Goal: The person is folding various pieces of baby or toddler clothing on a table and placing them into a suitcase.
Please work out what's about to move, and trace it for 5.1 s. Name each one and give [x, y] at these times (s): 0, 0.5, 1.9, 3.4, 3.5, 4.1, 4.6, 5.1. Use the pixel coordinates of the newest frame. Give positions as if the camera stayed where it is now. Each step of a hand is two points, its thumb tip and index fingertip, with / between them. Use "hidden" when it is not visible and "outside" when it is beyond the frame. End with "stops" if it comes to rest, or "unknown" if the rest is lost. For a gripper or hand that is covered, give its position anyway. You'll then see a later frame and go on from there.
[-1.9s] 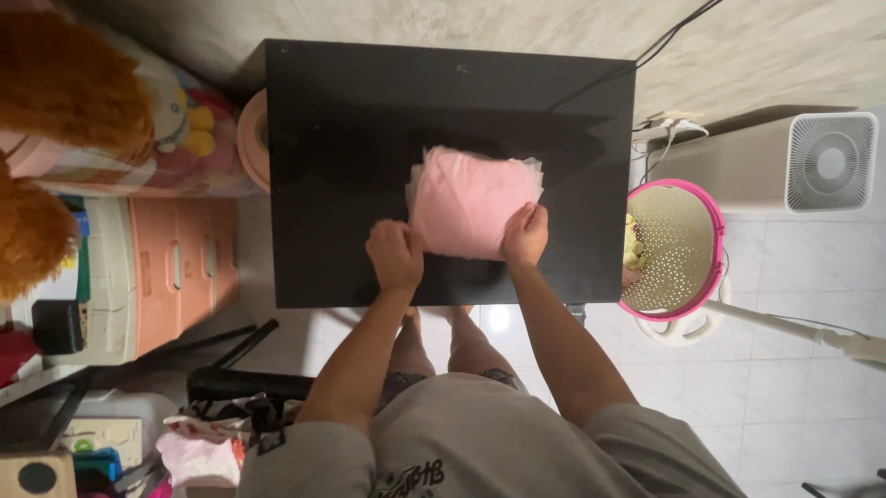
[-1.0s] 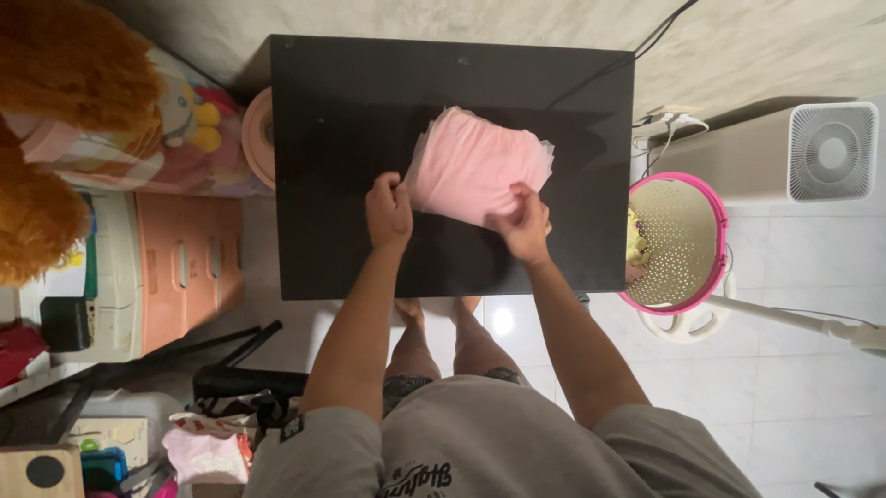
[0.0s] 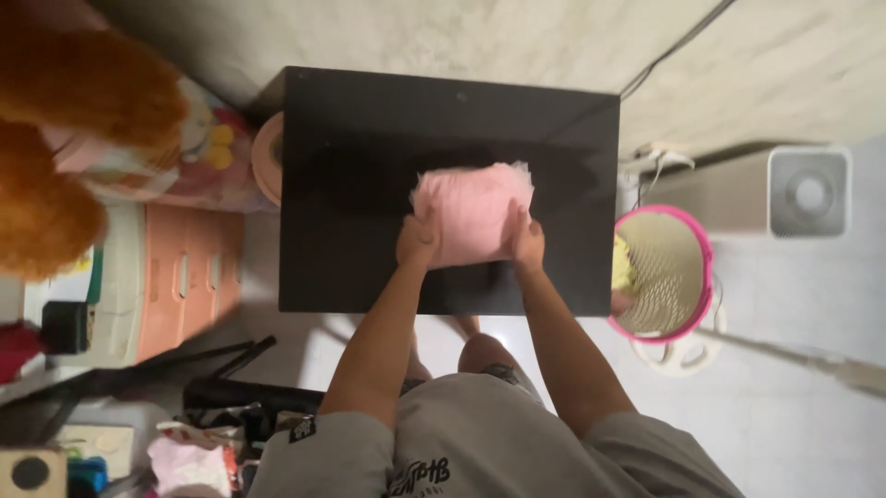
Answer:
folded pink tulle garment: [472, 214] [419, 344] outside outside outside outside hidden hidden
left hand: [430, 206]/[420, 221] [391, 300]/[402, 295] outside outside outside [443, 404]/[428, 379] [580, 391]/[576, 363] [639, 378]/[645, 355]
right hand: [522, 205]/[517, 218] [465, 262]/[464, 264] outside outside outside/[337, 477] [450, 390]/[466, 350] [598, 382]/[627, 358] [668, 387]/[697, 378]

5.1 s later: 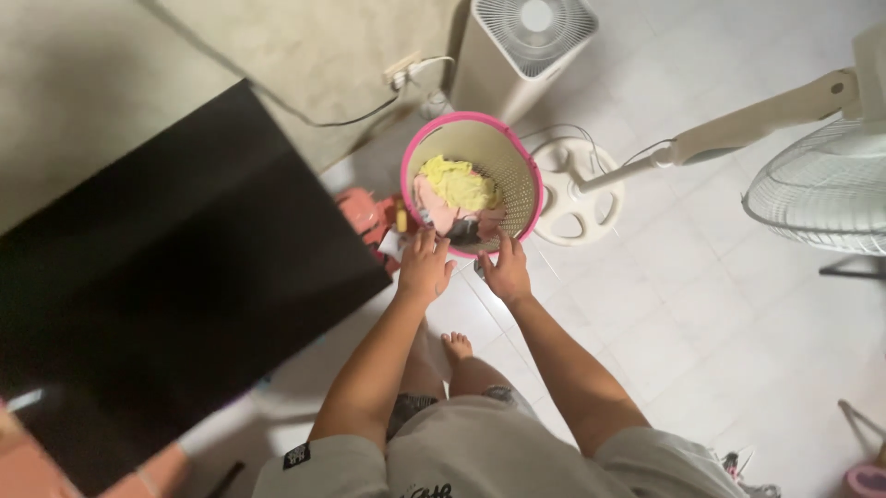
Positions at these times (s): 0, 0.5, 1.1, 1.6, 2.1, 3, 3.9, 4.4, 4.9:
pale yellow patterned camisole: [467, 190] [467, 190] [462, 201] [470, 158] [390, 195] [113, 273] [136, 312] [201, 271] [180, 307]
left hand: [452, 262]/[445, 238] [446, 225]/[439, 209] [444, 222]/[443, 219] [496, 190]/[499, 189] [391, 233]/[356, 172] [158, 306]/[150, 305] [143, 320]/[148, 315] [124, 297]/[134, 284] [152, 324]/[110, 294]
right hand: [479, 252]/[499, 225] [467, 220]/[479, 204] [463, 220]/[472, 207] [472, 206]/[475, 195] [385, 181]/[376, 175] [164, 270]/[156, 278] [167, 286]/[164, 293] [255, 231]/[240, 234] [179, 270]/[173, 267]

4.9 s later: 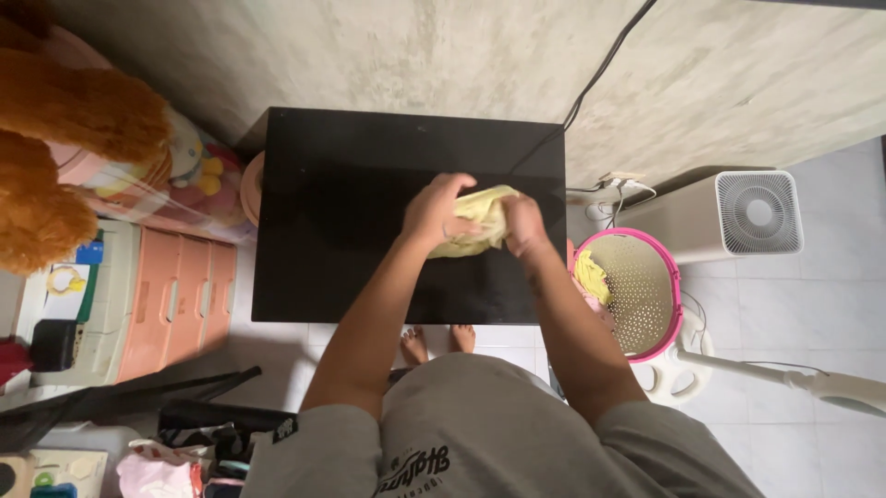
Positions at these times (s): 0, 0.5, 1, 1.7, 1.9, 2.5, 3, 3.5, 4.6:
pale yellow patterned camisole: [475, 224] [475, 229] [470, 204] [449, 208] [454, 193] [475, 198] [472, 197] [460, 173] [480, 186]
left hand: [474, 222]/[467, 188] [456, 221]/[458, 204] [436, 175]/[473, 166] [410, 163]/[427, 168] [430, 163]/[458, 166] [411, 168]/[421, 167] [472, 186]/[479, 146] [401, 156]/[397, 142] [403, 156]/[401, 147]
right hand: [494, 201]/[484, 198] [514, 191]/[494, 197] [516, 197]/[514, 197] [527, 194]/[531, 193] [486, 216]/[482, 214] [541, 168]/[535, 171] [493, 192]/[464, 196] [539, 170]/[539, 160] [554, 171]/[557, 173]

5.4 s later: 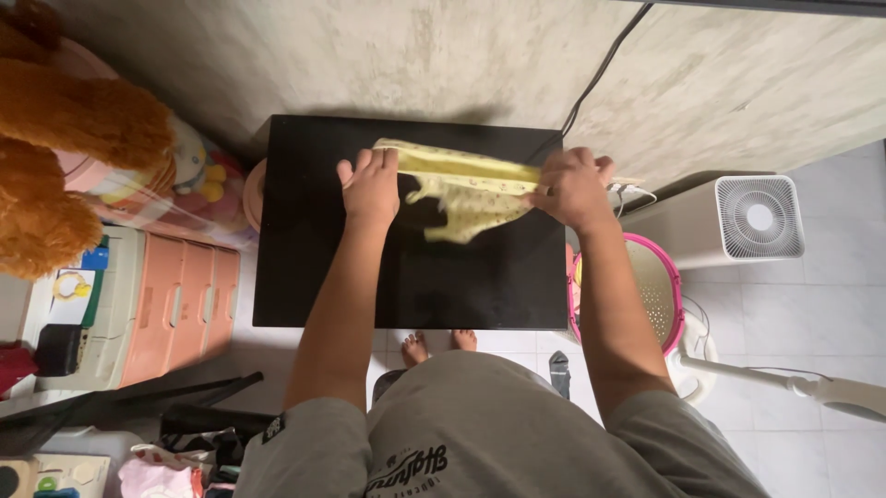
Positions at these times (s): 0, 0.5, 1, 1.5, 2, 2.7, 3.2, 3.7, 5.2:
pale yellow patterned camisole: [468, 187] [478, 177] [496, 221] [475, 191] [457, 188] [458, 147] [452, 231] [450, 213] [469, 234]
left hand: [386, 177]/[388, 156] [397, 163]/[388, 155] [500, 179]/[497, 166] [434, 151]/[425, 145] [410, 159]/[408, 157] [399, 162]/[399, 152] [396, 288]/[402, 281] [399, 216]/[395, 209] [437, 230]/[427, 228]
right hand: [530, 204]/[543, 194] [557, 172]/[567, 163] [500, 180]/[508, 163] [530, 190]/[533, 176] [518, 193]/[527, 192] [516, 168]/[518, 161] [501, 284]/[489, 281] [501, 222]/[503, 213] [502, 235]/[502, 229]

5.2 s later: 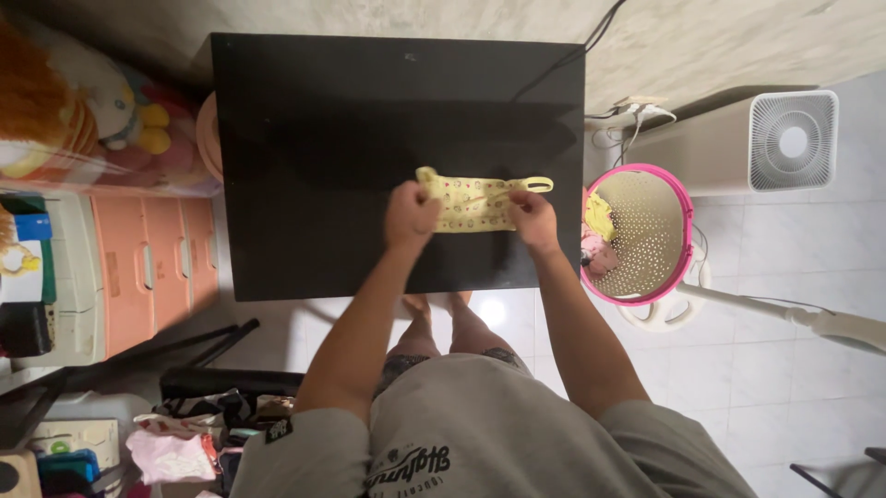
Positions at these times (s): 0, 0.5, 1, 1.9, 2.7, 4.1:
pale yellow patterned camisole: [473, 203] [508, 217] [486, 225] [347, 388] outside hidden
left hand: [438, 202]/[426, 199] [488, 213]/[469, 203] [468, 221]/[455, 220] [327, 396]/[341, 391] outside [492, 354]/[492, 343]
right hand: [511, 203]/[511, 194] [529, 215]/[520, 207] [515, 224]/[524, 216] [353, 395]/[339, 381] outside [522, 346]/[523, 330]

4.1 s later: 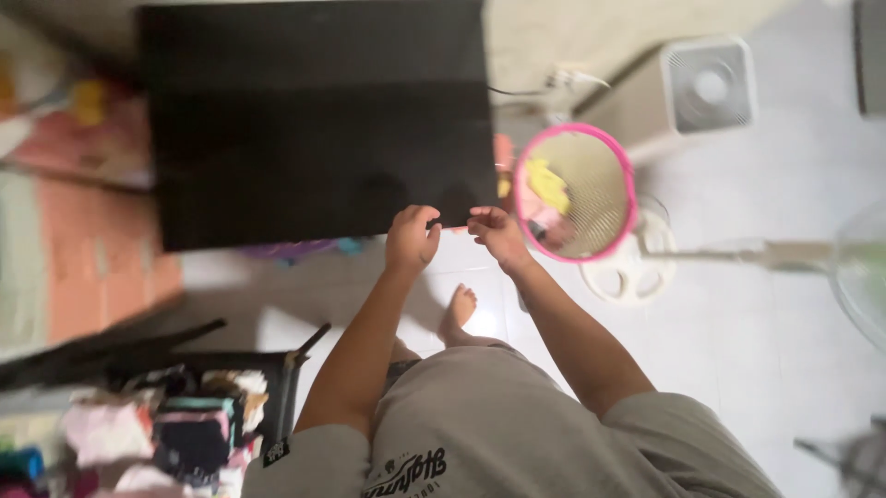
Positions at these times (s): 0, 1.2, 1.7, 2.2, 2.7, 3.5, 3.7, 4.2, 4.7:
plain bright yellow garment: [547, 184] [547, 184] [547, 184] [609, 178] [600, 132] [366, 153] [357, 129] [404, 124] [375, 107]
left hand: [436, 227]/[434, 216] [526, 209]/[527, 204] [534, 206]/[535, 202] [595, 212]/[592, 212] [592, 125]/[587, 122] [361, 75]/[362, 70] [352, 113]/[314, 45] [312, 88]/[349, 77] [371, 122]/[381, 88]
right hand: [471, 226]/[472, 213] [566, 212]/[564, 209] [568, 222]/[564, 219] [635, 182]/[611, 176] [654, 117]/[616, 114] [387, 121]/[387, 96] [389, 72]/[377, 71] [492, 87]/[485, 86] [377, 111]/[367, 91]

